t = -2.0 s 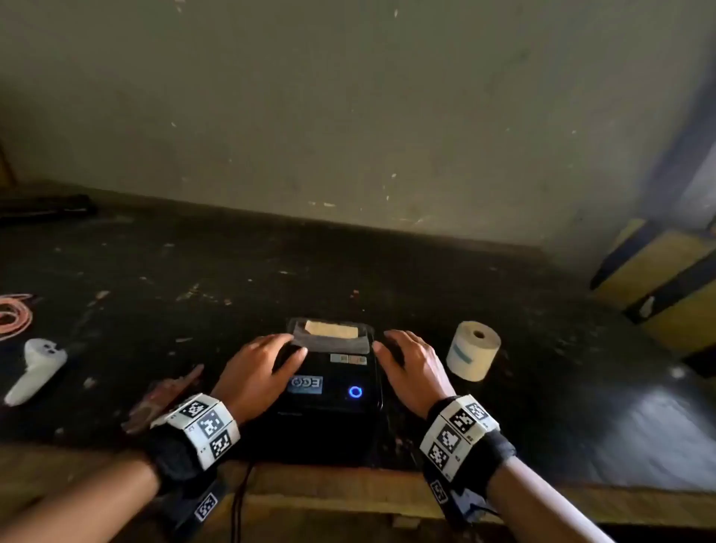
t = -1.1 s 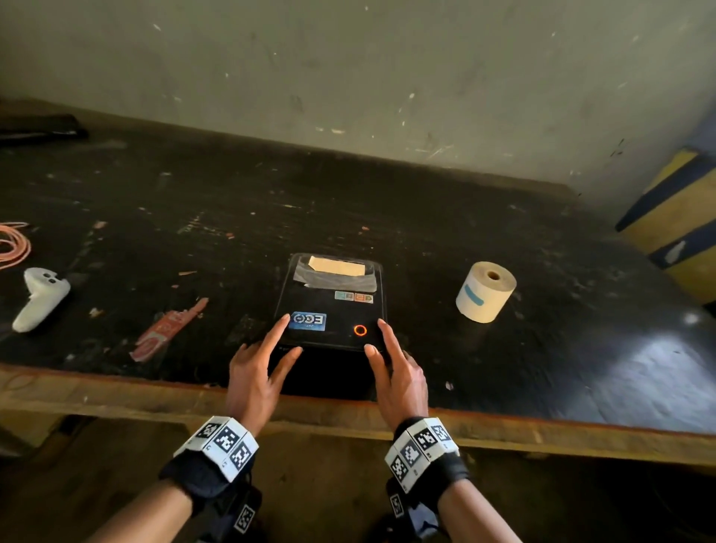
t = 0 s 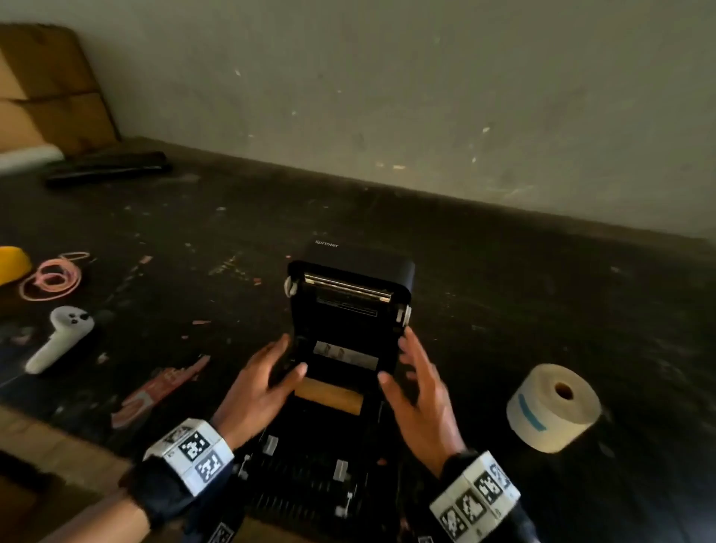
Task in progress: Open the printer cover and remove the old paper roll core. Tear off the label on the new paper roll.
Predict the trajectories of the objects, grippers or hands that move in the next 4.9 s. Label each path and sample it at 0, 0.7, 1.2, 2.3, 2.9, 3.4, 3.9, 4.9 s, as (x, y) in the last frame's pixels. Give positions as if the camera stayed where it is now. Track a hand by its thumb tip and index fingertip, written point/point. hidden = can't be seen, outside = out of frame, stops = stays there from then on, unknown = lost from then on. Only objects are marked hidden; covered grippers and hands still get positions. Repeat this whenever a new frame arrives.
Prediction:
brown cardboard roll core: (329, 395) (434, 400) (566, 489) (533, 491) stops
white paper roll: (553, 408) (553, 408) (553, 408) (553, 408) (547, 399) (609, 426) (539, 416) (534, 415)
blue tape label: (529, 412) (529, 412) (529, 412) (529, 412) (529, 412) (529, 412) (529, 412) (619, 495)
black roll spindle with flange: (368, 404) (482, 401) (617, 498) (576, 538) hidden hidden hidden hidden
black spindle end cap: hidden (388, 387) (462, 440) hidden hidden hidden hidden hidden
left hand: (307, 364)/(291, 332) (399, 392)/(391, 378) (475, 449)/(459, 424) (515, 501)/(517, 478) (525, 391)/(521, 396) (604, 418)/(599, 399) (539, 421)/(546, 392) (531, 421)/(533, 393)
right hand: (380, 376)/(404, 325) (474, 416)/(480, 365) (615, 503)/(610, 465) outside/(588, 530) (555, 422)/(557, 376) (648, 452)/(669, 408) (584, 442)/(593, 402) (623, 479)/(626, 483)

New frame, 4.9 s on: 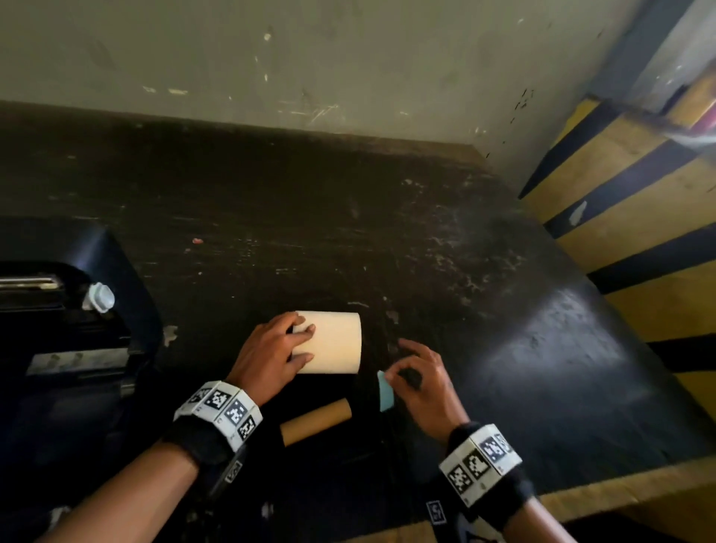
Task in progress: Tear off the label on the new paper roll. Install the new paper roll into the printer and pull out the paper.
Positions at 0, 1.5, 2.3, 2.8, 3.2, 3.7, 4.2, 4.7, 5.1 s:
blue tape label: (385, 391) (413, 431) stops
black roll spindle with flange: hidden (405, 367) (365, 334) (366, 326) stops
black spindle end cap: hidden hidden hidden hidden hidden (239, 421) (261, 334) (287, 336) (288, 334)
left hand: (313, 355)/(314, 326) (305, 361)/(312, 327) (313, 340)/(319, 307) (315, 333)/(319, 303) (252, 402)/(234, 366) (235, 454)/(217, 435) (262, 357)/(253, 333) (284, 364)/(278, 318) (285, 355)/(283, 318)
right hand: (387, 377)/(387, 380) (428, 372)/(441, 375) (372, 346)/(368, 334) (346, 326)/(347, 299) (348, 332)/(345, 305) (347, 333)/(347, 303) stops

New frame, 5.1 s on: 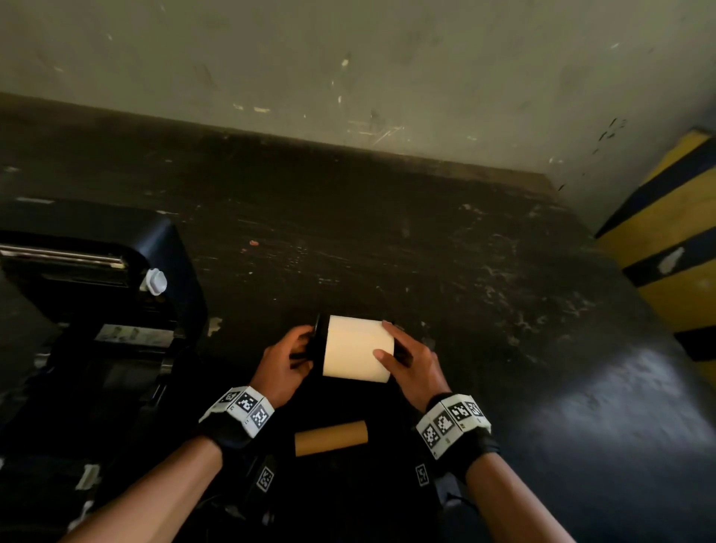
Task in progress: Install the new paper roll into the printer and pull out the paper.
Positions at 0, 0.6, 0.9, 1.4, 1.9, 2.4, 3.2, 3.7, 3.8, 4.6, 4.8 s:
white paper roll: (358, 348) (359, 352) (361, 353) (361, 355) (359, 360) (187, 387) (44, 384) (61, 392) (61, 396) (45, 401) (48, 404)
black roll spindle with flange: (399, 352) (399, 350) (399, 352) (399, 357) (401, 362) (261, 390) (101, 385) (115, 400) (115, 403) hidden hidden
black spindle end cap: (318, 345) (319, 353) (322, 354) (321, 364) (320, 372) (101, 409) outside (5, 393) (2, 404) hidden hidden
left hand: (311, 365)/(315, 328) (317, 374)/(321, 328) (332, 361)/(335, 317) (353, 370)/(333, 326) (350, 380)/(333, 336) (151, 436)/(155, 339) (8, 410)/(31, 346) (23, 423)/(40, 368) (22, 434)/(34, 382) outside (2, 438)/outside
right hand: (378, 351)/(383, 320) (380, 352)/(383, 321) (380, 357)/(382, 323) (379, 362)/(382, 326) (378, 378)/(383, 332) (215, 432)/(241, 342) (50, 402)/(99, 337) (69, 420)/(108, 354) (74, 424)/(109, 363) (75, 448)/(81, 409) (75, 449)/(85, 423)

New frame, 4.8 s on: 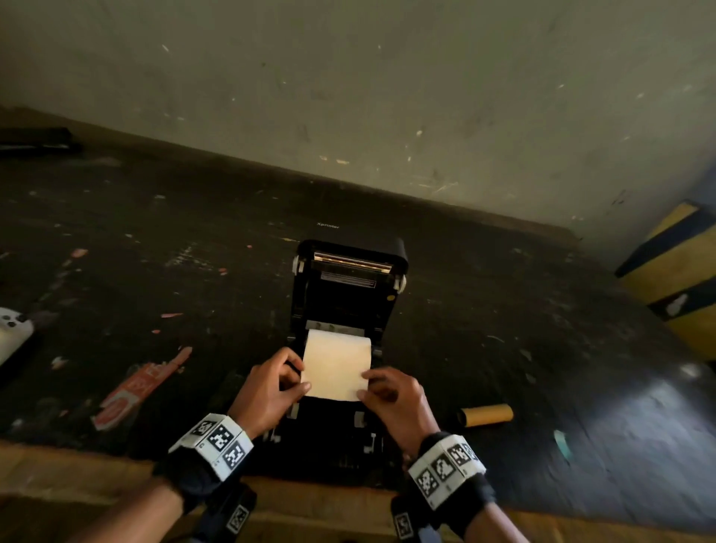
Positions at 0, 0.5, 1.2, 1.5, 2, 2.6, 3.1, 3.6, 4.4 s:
left hand: (312, 385)/(303, 373) (306, 398)/(299, 385) (305, 392)/(300, 386) (305, 393)/(298, 386) (302, 389)/(296, 381) (297, 398)/(300, 391) (313, 442)/(311, 434) (305, 500)/(305, 491) (314, 434)/(307, 392)
right hand: (357, 397)/(359, 380) (358, 400)/(372, 396) (359, 402)/(373, 401) (360, 402)/(371, 398) (359, 405)/(370, 397) (363, 409)/(363, 404) (346, 442)/(343, 442) (351, 502)/(343, 504) (365, 435)/(362, 408)

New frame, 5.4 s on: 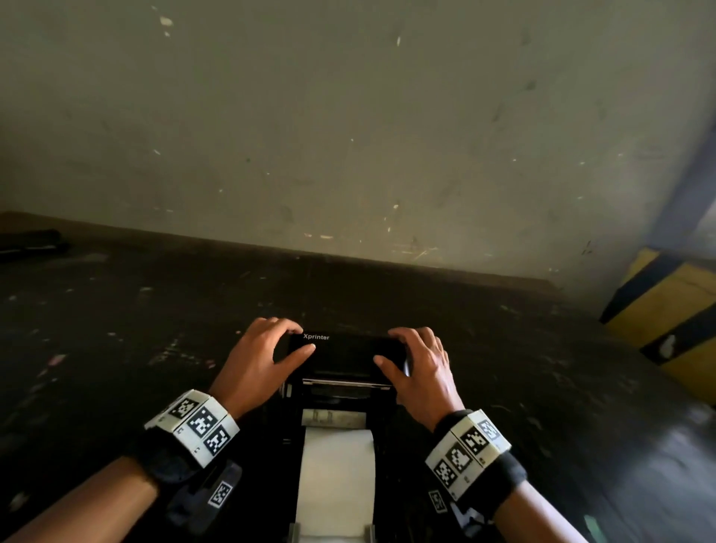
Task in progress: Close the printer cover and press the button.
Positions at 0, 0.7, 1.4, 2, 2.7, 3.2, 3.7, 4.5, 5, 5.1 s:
black label printer with hinged cover: (345, 364) (340, 483) (338, 496) stops
left hand: (313, 344)/(307, 332) outside/(294, 471) outside/(290, 475) stops
right hand: (378, 355)/(387, 333) outside/(398, 456) outside/(396, 475) stops

